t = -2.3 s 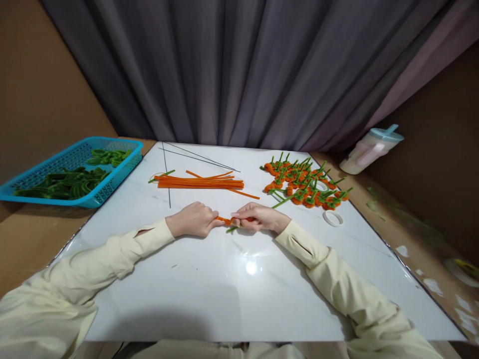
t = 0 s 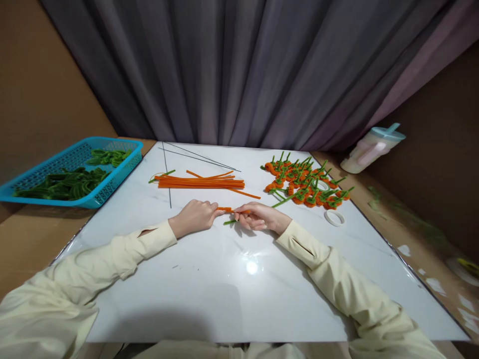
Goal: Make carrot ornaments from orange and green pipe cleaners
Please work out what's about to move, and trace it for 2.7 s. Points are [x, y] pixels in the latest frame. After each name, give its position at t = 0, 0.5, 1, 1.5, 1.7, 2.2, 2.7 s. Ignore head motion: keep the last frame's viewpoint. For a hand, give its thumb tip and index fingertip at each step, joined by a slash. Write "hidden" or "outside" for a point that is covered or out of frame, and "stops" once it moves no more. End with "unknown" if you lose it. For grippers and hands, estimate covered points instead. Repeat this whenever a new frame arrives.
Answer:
orange pipe cleaner: [225, 209] [229, 217] [230, 220] [228, 216] [228, 215] [226, 205] [226, 207]
thin wooden stick: [228, 209] [229, 217] [233, 222] [231, 217] [231, 216] [228, 205] [227, 207]
green pipe cleaner piece: [230, 222] [237, 230] [233, 226] [229, 221] stops
left hand: [222, 212]/[211, 211] [224, 218]/[211, 217] [223, 219]/[211, 222] [221, 214]/[211, 220] [220, 213]/[211, 217] [221, 208]/[210, 209] [223, 211]/[210, 211]
right hand: [236, 210]/[237, 219] [236, 211]/[241, 221] [239, 215]/[250, 222] [238, 217]/[245, 227] [237, 216]/[243, 227] [230, 210]/[235, 219] [233, 211]/[233, 221]

